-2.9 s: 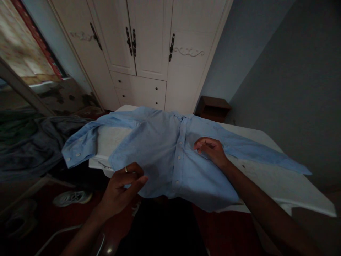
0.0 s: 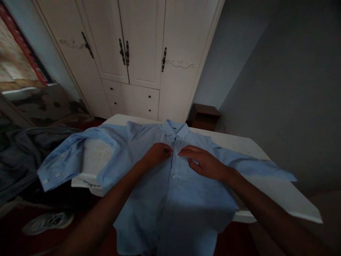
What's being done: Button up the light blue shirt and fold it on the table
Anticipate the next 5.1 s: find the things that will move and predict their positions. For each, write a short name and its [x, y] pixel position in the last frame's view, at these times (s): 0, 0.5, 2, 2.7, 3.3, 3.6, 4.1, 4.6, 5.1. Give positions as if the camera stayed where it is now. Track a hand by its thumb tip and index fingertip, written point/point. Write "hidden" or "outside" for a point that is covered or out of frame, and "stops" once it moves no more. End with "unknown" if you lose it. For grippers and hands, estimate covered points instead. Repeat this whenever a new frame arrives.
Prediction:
left hand: [170, 152]/[173, 152] [170, 147]/[172, 148] [175, 154]/[177, 153] stops
right hand: [189, 161]/[176, 158] [181, 155]/[174, 155] stops

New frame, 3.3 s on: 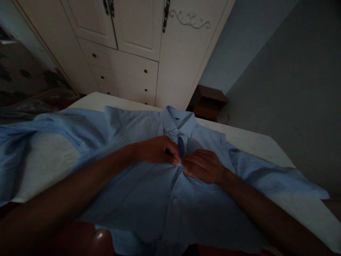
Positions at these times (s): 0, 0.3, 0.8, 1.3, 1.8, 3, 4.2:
left hand: [178, 165]/[181, 166] [177, 165]/[181, 165] [178, 165]/[180, 164] [180, 165]/[176, 158] [176, 165]/[178, 165] [172, 165]/[178, 167] [179, 175]/[179, 162]

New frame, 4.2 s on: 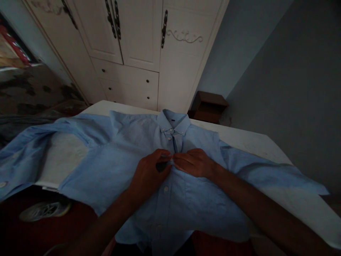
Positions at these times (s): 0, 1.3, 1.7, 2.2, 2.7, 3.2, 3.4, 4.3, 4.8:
left hand: [170, 167]/[170, 155] [168, 161]/[166, 152] [168, 161]/[168, 154] [168, 161]/[168, 154] [169, 160]/[166, 151] [165, 158]/[163, 150] [167, 158]/[164, 150] [169, 161]/[169, 156] [166, 160]/[166, 155]

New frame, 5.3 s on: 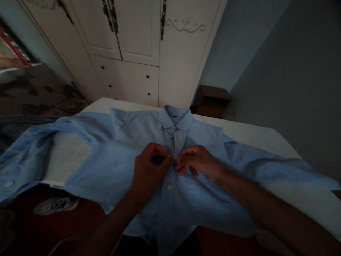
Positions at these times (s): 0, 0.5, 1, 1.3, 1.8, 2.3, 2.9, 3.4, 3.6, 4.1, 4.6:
light blue button-up shirt: [169, 187] [169, 186] [169, 187] [169, 187] [169, 190] [165, 193] [164, 203] [163, 220] [162, 225] [165, 207] [165, 203]
left hand: [169, 156]/[164, 154] [168, 155]/[161, 155] [169, 158]/[173, 158] [170, 159]/[171, 156] [174, 178]/[165, 152] [171, 182]/[160, 154] [167, 190]/[159, 161] [158, 187]/[152, 167] [160, 150]/[163, 146] [167, 154]/[170, 153] [170, 150]/[173, 150]
right hand: [176, 161]/[177, 162] [175, 161]/[176, 163] [172, 160]/[175, 163] [177, 154]/[178, 156] [178, 154]/[181, 136] [192, 162]/[192, 144] [194, 172]/[194, 151] [195, 181]/[192, 157] [189, 164]/[177, 150] [179, 153]/[170, 150] [174, 150]/[175, 151]

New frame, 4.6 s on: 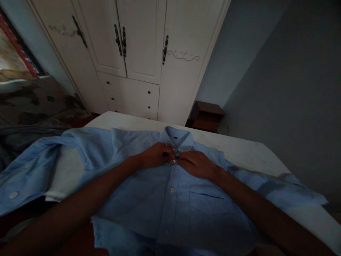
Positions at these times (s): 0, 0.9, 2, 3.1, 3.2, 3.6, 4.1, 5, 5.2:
light blue button-up shirt: [169, 215] [169, 210] [171, 208] [171, 205] stops
left hand: [173, 162]/[175, 162] [177, 162]/[178, 162] [177, 167]/[181, 162] [174, 163]/[176, 157] [174, 162]/[176, 156] [175, 160]/[175, 154] [177, 160]/[177, 156] [177, 159]/[174, 155] [177, 158]/[173, 155]
right hand: [177, 162]/[177, 163] [183, 164]/[180, 166] [182, 163]/[180, 163] [180, 163]/[183, 160] [180, 162]/[183, 160] [182, 162]/[183, 161] [179, 162]/[179, 166] stops

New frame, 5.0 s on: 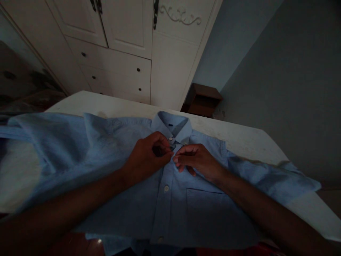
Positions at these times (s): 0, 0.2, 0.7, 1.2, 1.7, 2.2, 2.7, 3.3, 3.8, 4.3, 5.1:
light blue button-up shirt: [164, 213] [164, 214] [164, 214] [163, 214] [163, 214] [163, 218] [163, 215] [162, 211] [163, 205] stops
left hand: [172, 153]/[168, 149] [171, 153]/[166, 149] [166, 151]/[164, 150] [168, 157]/[171, 157] [167, 159]/[170, 155] [170, 157]/[169, 144] [165, 146]/[173, 136] [164, 139]/[166, 141] [169, 136]/[172, 137] [168, 138]/[175, 134] [172, 136]/[172, 134]
right hand: [173, 160]/[175, 161] [173, 160]/[175, 161] [172, 160]/[174, 161] [174, 157]/[174, 157] [170, 158]/[169, 158] [181, 145]/[179, 142] [184, 146]/[172, 128] [184, 147]/[177, 143] [176, 142]/[173, 144] stops

